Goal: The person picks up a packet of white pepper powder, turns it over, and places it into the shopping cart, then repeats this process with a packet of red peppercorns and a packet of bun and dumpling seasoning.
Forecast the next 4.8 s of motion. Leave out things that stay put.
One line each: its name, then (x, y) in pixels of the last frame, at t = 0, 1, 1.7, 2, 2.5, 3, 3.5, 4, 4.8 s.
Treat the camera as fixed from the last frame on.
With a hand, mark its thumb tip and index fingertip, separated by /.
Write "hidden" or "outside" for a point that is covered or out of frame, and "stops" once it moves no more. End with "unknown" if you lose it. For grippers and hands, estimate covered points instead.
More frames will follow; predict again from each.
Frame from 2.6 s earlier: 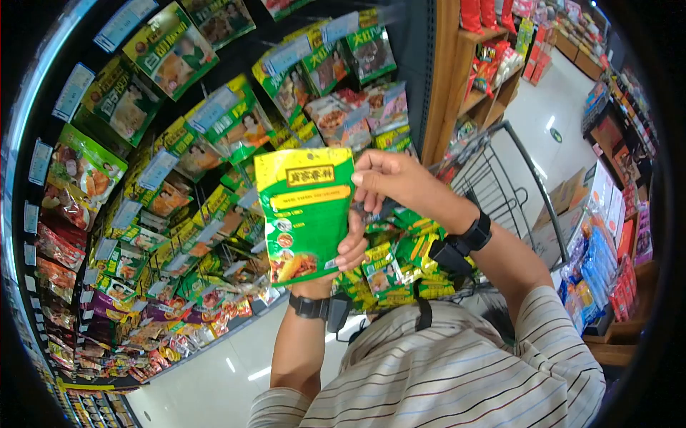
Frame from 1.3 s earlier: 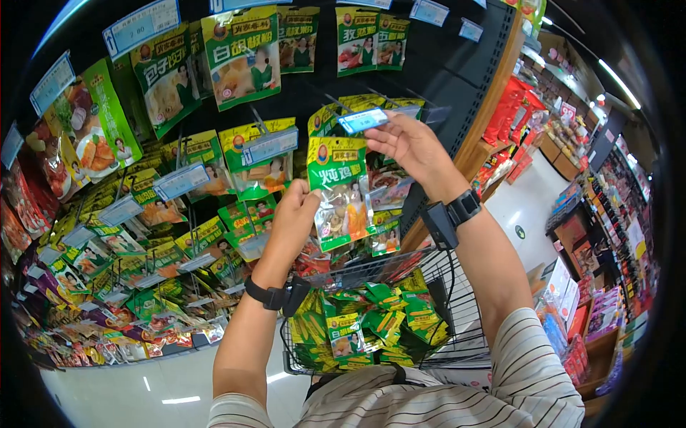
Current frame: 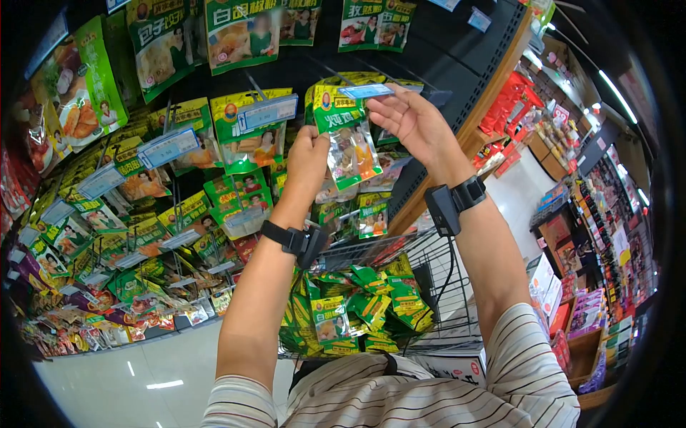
green and yellow chicken stew seasoning packet: (345, 137) (320, 123) (314, 129) stops
left hand: (326, 134)/(326, 139) (303, 126)/(294, 125) (358, 269)/(354, 267) (363, 315)/(360, 318) (374, 314)/(371, 317) (385, 315)/(379, 318) (358, 325)/(354, 327) (344, 341)/(338, 342) (305, 335)/(300, 337)
right hand: (401, 88)/(384, 87) (443, 229)/(424, 225) (487, 269)/(475, 265) (483, 280)/(474, 279) (474, 326)/(468, 327) (455, 324)/(451, 324) (409, 316)/(407, 313) (398, 303)/(394, 304) (401, 305)/(396, 307)

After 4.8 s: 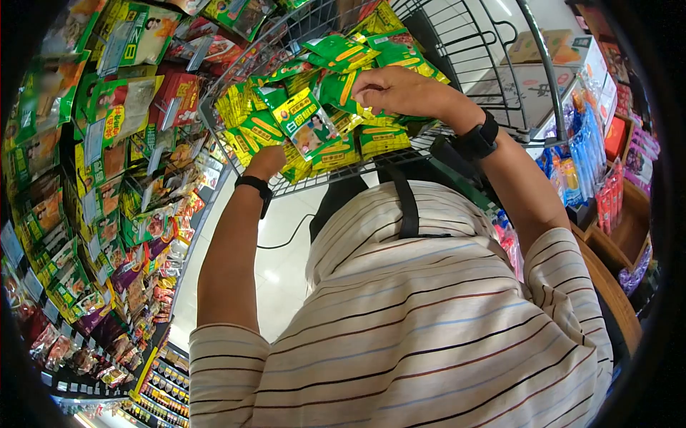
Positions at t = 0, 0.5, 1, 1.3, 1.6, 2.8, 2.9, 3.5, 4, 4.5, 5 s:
green and yellow white pepper powder packet: hidden hidden hidden (275, 166) (203, 188) (124, 216) (124, 219) (92, 239) (26, 276) (26, 289) (17, 281)
left hand: (283, 160)/(279, 164) (282, 163)/(281, 166) (280, 178)/(280, 177) (256, 188)/(258, 184) (148, 213)/(162, 201) (159, 254)/(152, 222) (157, 259)/(149, 225) (127, 275)/(120, 246) (60, 309)/(46, 274) (37, 300)/(32, 257) (32, 289)/(24, 253)
right hand: (361, 99)/(359, 101) (367, 100)/(366, 102) (356, 111)/(355, 112) (318, 129)/(317, 119) (227, 166)/(232, 161) (151, 239)/(145, 216) (151, 240)/(144, 221) (121, 259)/(113, 238) (50, 290)/(40, 261) (104, 398)/(54, 373) (85, 383)/(54, 361)

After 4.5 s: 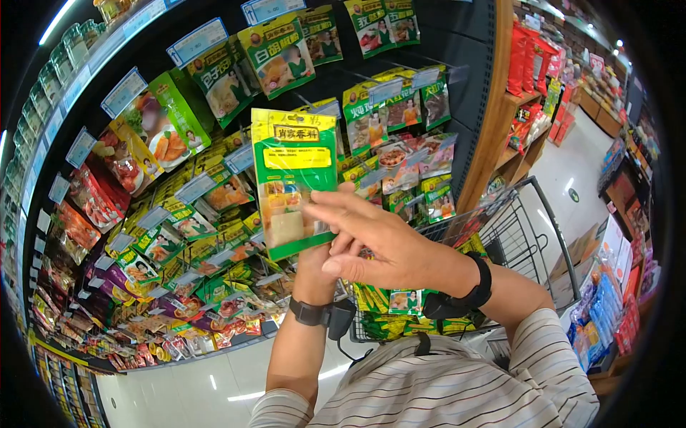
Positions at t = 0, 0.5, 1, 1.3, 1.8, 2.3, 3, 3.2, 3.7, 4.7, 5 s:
green and yellow white pepper powder packet: (296, 182) (285, 170) (284, 164) (282, 159) (283, 127) (275, 93) (289, 60) (294, 59) (285, 64) (272, 63) (272, 63)
left hand: (317, 197)/(339, 190) (297, 189)/(329, 181) (297, 185)/(336, 180) (299, 188)/(318, 182) (235, 140)/(251, 140) (240, 111)/(242, 113) (265, 70)/(265, 71) (269, 70)/(269, 72) (268, 71)/(269, 77) (365, 222)/(366, 220) (380, 271)/(379, 272)
right hand: (331, 269)/(312, 207) (309, 251)/(291, 211) (311, 250)/(291, 217) (317, 224)/(299, 201) (320, 47)/(315, 44) outside outside outside outside (492, 166)/(485, 166) (497, 195)/(494, 199)

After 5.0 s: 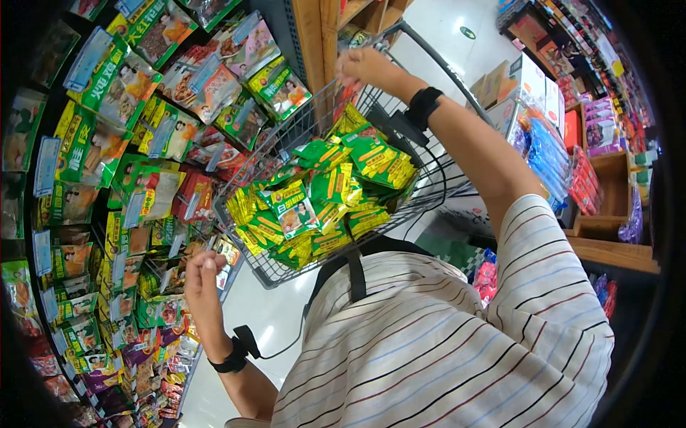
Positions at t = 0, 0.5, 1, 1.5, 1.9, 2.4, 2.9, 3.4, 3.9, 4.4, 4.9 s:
green and yellow red peppercorn packet: hidden hidden (345, 118) (339, 125) (329, 118) (245, 187) (191, 231) (193, 222) (206, 207) (215, 203) (236, 180)
left hand: (208, 261)/(213, 255) (248, 249)/(252, 249) (273, 238)/(276, 243) (283, 247)/(285, 250) (281, 250)/(285, 251) (254, 221)/(245, 197) (202, 261)/(208, 242) (210, 258)/(211, 235) (216, 242)/(219, 225) (223, 237)/(222, 217) (232, 224)/(213, 200)
right hand: (340, 65)/(338, 71) (363, 105)/(362, 110) (355, 117)/(349, 110) (350, 129)/(344, 126) (337, 104)/(337, 106) (264, 119)/(273, 124) (210, 190)/(230, 197) (210, 202)/(222, 203) (228, 177)/(223, 179) (233, 160)/(235, 163) (249, 137)/(269, 142)

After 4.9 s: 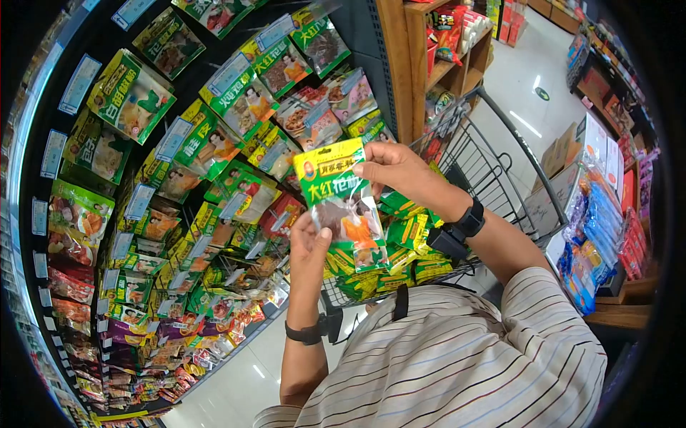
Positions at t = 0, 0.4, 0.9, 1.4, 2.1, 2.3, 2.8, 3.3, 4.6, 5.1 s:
green and yellow red peppercorn packet: (340, 197) (350, 174) (369, 180) (345, 163) (358, 131) (350, 132) (307, 110) (299, 92) (280, 70) (300, 70)
left hand: (327, 229)/(313, 211) (358, 217)/(348, 193) (353, 199)/(356, 182) (331, 181)/(334, 166) (329, 140)/(329, 134) (327, 131)/(330, 126) (293, 109)/(294, 104) (287, 93)/(289, 88) (269, 72)/(265, 75) (325, 229)/(347, 219)
right hand: (357, 167)/(369, 174) (336, 207)/(334, 204) (380, 161)/(367, 161) (375, 159)/(364, 146) (368, 109)/(351, 112) (353, 107)/(342, 111) (299, 29)/(296, 28) (297, 5)/(289, 9) (301, 19)/(294, 19) (395, 157)/(383, 168)

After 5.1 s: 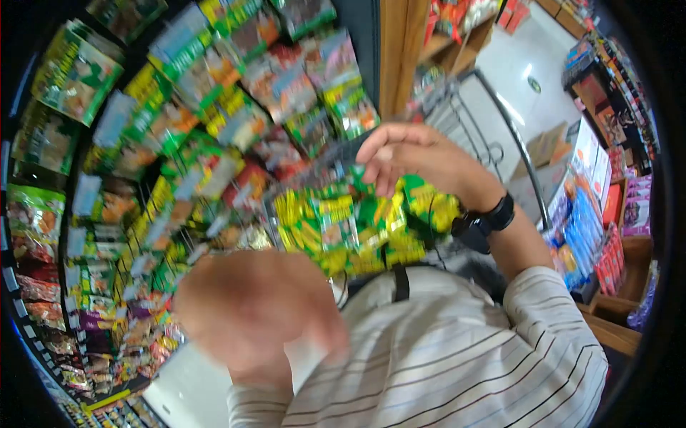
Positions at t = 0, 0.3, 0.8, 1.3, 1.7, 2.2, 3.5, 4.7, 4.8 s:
green and yellow star anise packet: hidden hidden hidden hidden hidden (339, 186) (331, 206) (236, 223) (235, 224)
left hand: (279, 319)/(314, 291) outside (259, 301)/(276, 234) (293, 193)/(299, 190) (338, 190)/(337, 192) (342, 191)/(342, 192) (324, 217)/(327, 202) (216, 242)/(226, 232) (215, 243)/(224, 235)
right hand: (383, 152)/(365, 162) (533, 224)/(512, 238) unknown

